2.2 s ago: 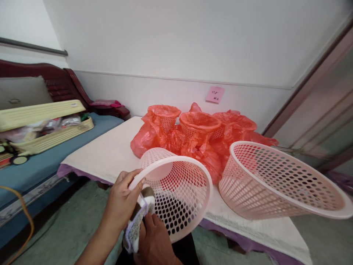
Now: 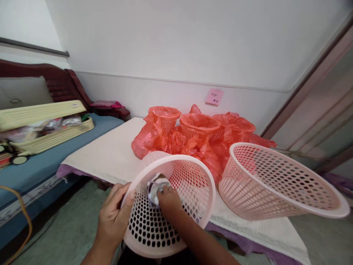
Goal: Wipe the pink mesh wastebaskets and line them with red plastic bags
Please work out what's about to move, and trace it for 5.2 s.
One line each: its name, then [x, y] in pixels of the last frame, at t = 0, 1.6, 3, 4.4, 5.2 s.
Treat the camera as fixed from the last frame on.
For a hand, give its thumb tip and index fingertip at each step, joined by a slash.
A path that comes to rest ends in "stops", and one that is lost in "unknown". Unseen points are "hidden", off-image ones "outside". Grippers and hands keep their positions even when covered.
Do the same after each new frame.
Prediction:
pink mesh wastebasket: [167, 200] [169, 201] [162, 198] [168, 198] [168, 188]
brown and white striped cloth: [157, 188] [165, 182] [159, 190] [157, 188] [142, 215]
right hand: [160, 201]/[158, 197] [168, 189]/[166, 187] [161, 200]/[159, 200] [161, 200]/[159, 198] [145, 242]/[141, 229]

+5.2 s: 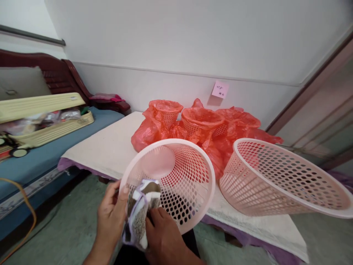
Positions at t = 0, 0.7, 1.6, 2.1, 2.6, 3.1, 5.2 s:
pink mesh wastebasket: [168, 184] [167, 195] [165, 189] [165, 198] [164, 190] [160, 196] [165, 195]
brown and white striped cloth: [141, 210] [156, 196] [134, 205] [154, 192] [145, 216] [143, 209] [157, 174]
left hand: [128, 187]/[129, 181] [126, 188]/[130, 179] [120, 194]/[120, 188] [127, 196]/[130, 185] [129, 178]/[131, 173] [117, 187]/[119, 178] [136, 191]/[138, 179]
right hand: [144, 236]/[140, 224] [164, 211]/[159, 205] [135, 235]/[131, 217] [160, 206]/[156, 200] [147, 239]/[146, 228] [152, 227]/[148, 221] [150, 182]/[149, 176]

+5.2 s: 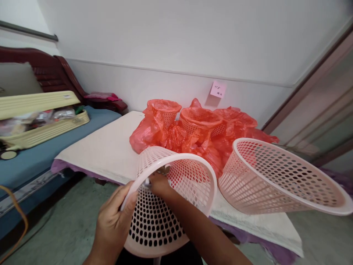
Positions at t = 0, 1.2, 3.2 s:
pink mesh wastebasket: [167, 197] [164, 198] [175, 198]
brown and white striped cloth: [157, 175] [155, 172] [163, 181]
left hand: [137, 195]/[139, 182] [129, 199]/[131, 186] [134, 231]/[134, 212]
right hand: [149, 184]/[148, 177] [152, 174]/[150, 164] [153, 188]/[148, 180]

